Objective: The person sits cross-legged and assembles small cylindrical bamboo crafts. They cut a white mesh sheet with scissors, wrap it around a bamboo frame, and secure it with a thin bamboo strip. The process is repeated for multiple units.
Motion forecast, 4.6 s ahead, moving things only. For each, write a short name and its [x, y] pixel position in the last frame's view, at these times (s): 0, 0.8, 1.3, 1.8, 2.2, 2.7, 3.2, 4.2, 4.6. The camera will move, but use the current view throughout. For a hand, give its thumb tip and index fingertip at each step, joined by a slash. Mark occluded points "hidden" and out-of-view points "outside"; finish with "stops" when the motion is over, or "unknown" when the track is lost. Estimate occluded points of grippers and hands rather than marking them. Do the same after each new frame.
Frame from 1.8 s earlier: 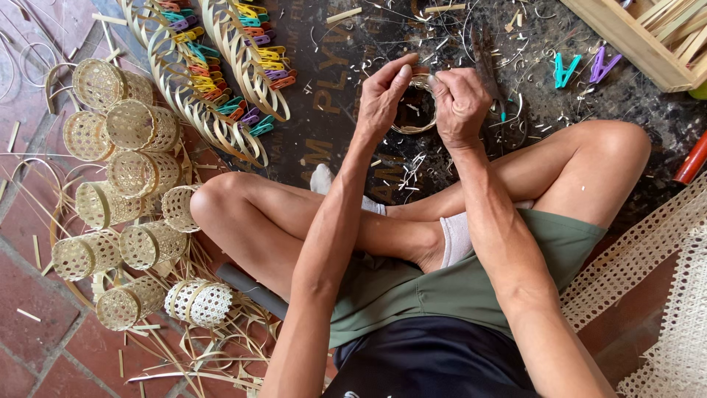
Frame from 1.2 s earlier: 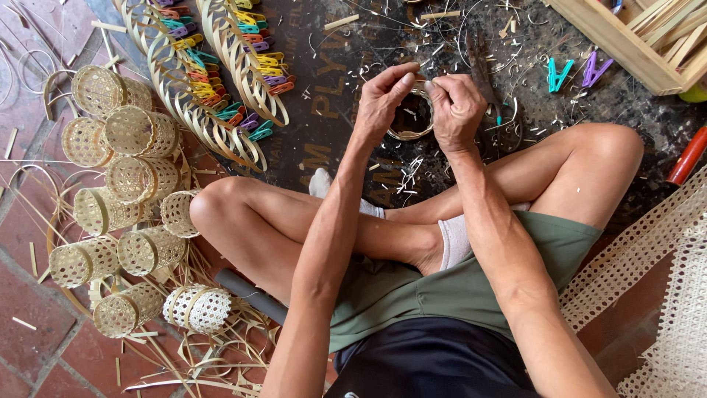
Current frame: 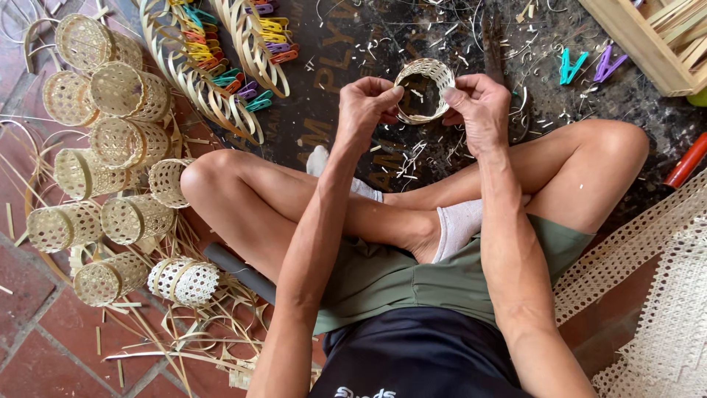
woven bamboo cylinder with rims: [423, 91] [426, 87] [428, 87] [426, 89] [426, 83] [426, 92] [417, 135] [11, 305] [52, 304]
left hand: [400, 87]/[396, 91] [406, 93]/[398, 90] [406, 94]/[399, 91] [378, 89]/[377, 79] [403, 109]/[395, 111] [407, 109]/[400, 112] [392, 165]/[398, 144] [59, 267]/[68, 280] [102, 270]/[97, 276]
right hand: [447, 90]/[451, 83] [439, 103]/[447, 85] [436, 104]/[446, 88] [490, 95]/[492, 83] [448, 101]/[443, 105] [441, 104]/[438, 98] [500, 105]/[497, 101] [485, 112]/[487, 106] [476, 130]/[478, 119]

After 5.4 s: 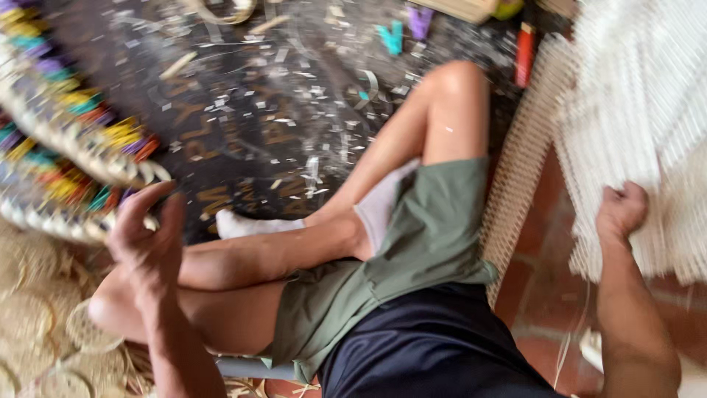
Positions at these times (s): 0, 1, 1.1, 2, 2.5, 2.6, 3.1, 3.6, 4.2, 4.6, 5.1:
white woven mesh piece: [613, 138] [583, 119] [515, 110] [260, 132] [250, 148] [259, 149] [261, 155] [276, 163] [276, 167] [289, 172] [254, 155]
dark metal scissors: hidden hidden hidden [359, 74] [373, 119] [373, 137] [363, 155] [355, 151] [347, 146] [342, 131] [380, 117]
left hand: [175, 199]/[163, 185] [336, 165]/[341, 156] [374, 145]/[379, 115] [257, 78]/[263, 70] [284, 100]/[291, 90] [292, 104]/[295, 95] [291, 116]/[293, 108] [307, 127]/[306, 127] [304, 130]/[297, 134] [321, 140]/[325, 135] [273, 106]/[283, 92]
right hand: [608, 178]/[625, 173] [599, 162]/[594, 162] [538, 166]/[535, 155] [374, 96]/[378, 72] [395, 151]/[364, 119] [394, 161]/[361, 134] [390, 175]/[356, 141] [383, 176]/[358, 150] [382, 166]/[365, 151] [375, 158]/[372, 146] [407, 120]/[396, 86]

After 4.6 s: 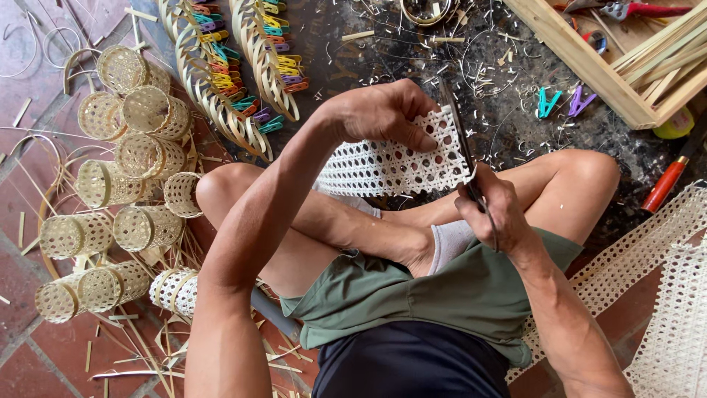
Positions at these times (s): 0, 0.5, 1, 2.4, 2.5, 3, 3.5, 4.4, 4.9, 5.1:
white woven mesh piece: [392, 163] [376, 133] [387, 131] [450, 126] [452, 130] [434, 180] [451, 193] [389, 163] [475, 154] [592, 167]
dark metal scissors: [465, 155] [510, 159] [518, 163] [495, 102] stops
left hand: [436, 152]/[439, 151] [418, 104]/[431, 97] [426, 95]/[430, 92] [375, 50]/[401, 45] [374, 56]/[398, 50] [400, 108]/[406, 94] [413, 184]/[434, 175] [371, 192]/[365, 173] [446, 186]/[442, 173] [534, 197]/[533, 183]
right hand: [462, 194]/[465, 183] [511, 178]/[522, 144] [520, 176]/[524, 147] [501, 137]/[507, 120] [498, 149]/[513, 114] [484, 258]/[476, 226] [468, 172]/[467, 119] [405, 199]/[414, 164] [480, 191]/[483, 174] [569, 199]/[587, 189]

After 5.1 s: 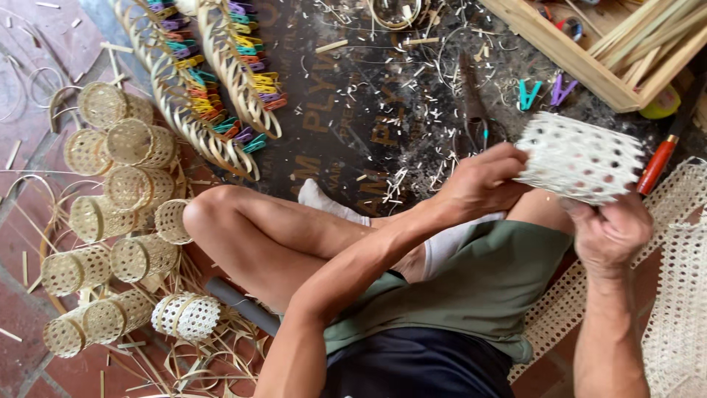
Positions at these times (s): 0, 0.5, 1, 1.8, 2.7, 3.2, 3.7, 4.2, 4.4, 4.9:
white woven mesh piece: [578, 158] [551, 188] [532, 184] [580, 177] [407, 117] [412, 110] [413, 146] [401, 147] [390, 145] [387, 140]
left hand: [523, 193]/[520, 179] [503, 204]/[517, 196] [501, 210]/[508, 200] [542, 208]/[542, 192] [397, 140]/[403, 142] [410, 168]/[377, 101] [423, 190]/[390, 113] [413, 186]/[375, 122] [406, 172]/[377, 127] [397, 157]/[363, 113]
right hand: [558, 192]/[576, 180] [540, 208]/[552, 197] [531, 217]/[536, 197] [557, 204]/[569, 195] [426, 134]/[427, 132] [404, 139]/[417, 141] [407, 162]/[429, 161] [401, 166]/[403, 163] [396, 161]/[393, 154] [402, 25]/[411, 24]

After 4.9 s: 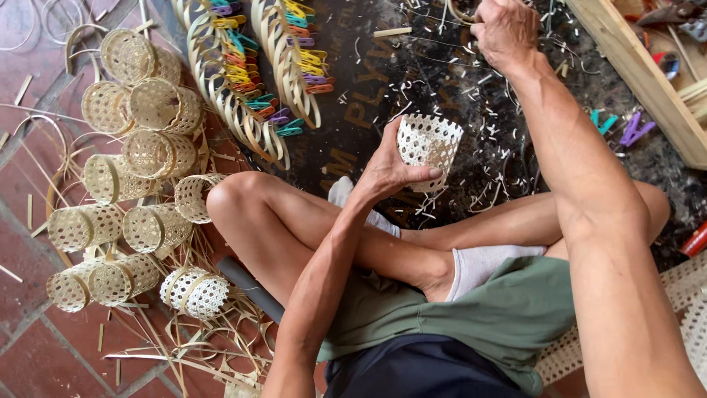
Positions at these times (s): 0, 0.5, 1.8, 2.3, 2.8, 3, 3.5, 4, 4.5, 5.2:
white woven mesh piece: [428, 150] [433, 146] [447, 171] [459, 184] [459, 184] [458, 182] [456, 188] [449, 199] [451, 209] [458, 148]
thin bamboo ring: [466, 9] [489, 32] [467, 151] [472, 156] [478, 166] [488, 177] [515, 194] [473, 191] [472, 211] [460, 146]
left hand: [437, 173]/[407, 114] [433, 152]/[415, 114] [453, 198]/[444, 120] [459, 204]/[454, 127] [457, 204]/[447, 128] [459, 204]/[445, 123] [458, 206]/[449, 136] [447, 231]/[440, 150] [438, 248]/[441, 164] [440, 182]/[433, 117]
right hand: [468, 21]/[479, 21] [479, 41]/[484, 23] [458, 179]/[462, 170] [492, 150]/[483, 156] [513, 142]/[512, 137] [523, 153]/[524, 144] [512, 167]/[518, 155] [490, 169]/[496, 164] [483, 186]/[490, 181] [484, 130]/[484, 124]

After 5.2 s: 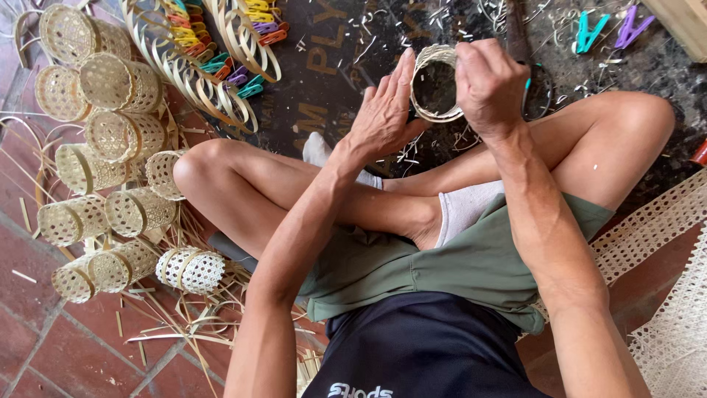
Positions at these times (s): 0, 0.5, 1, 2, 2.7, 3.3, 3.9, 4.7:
thin bamboo ring: [439, 83] [447, 78] [448, 80] [433, 72] [428, 79] [427, 75] [432, 75] [426, 86]
left hand: [425, 128]/[406, 54] [440, 124]/[426, 48] [439, 119]/[423, 52] [412, 40]/[435, 34] [409, 40]/[425, 18] [412, 41]/[424, 12] [407, 38]/[418, 18] [407, 56]/[416, 44]
right hand: [462, 59]/[460, 51] [474, 45]/[469, 37] [473, 51]/[467, 41] [452, 38]/[458, 34] [445, 45]/[453, 46] [447, 41]/[455, 41] [468, 33]/[458, 40] [450, 62]/[452, 50]

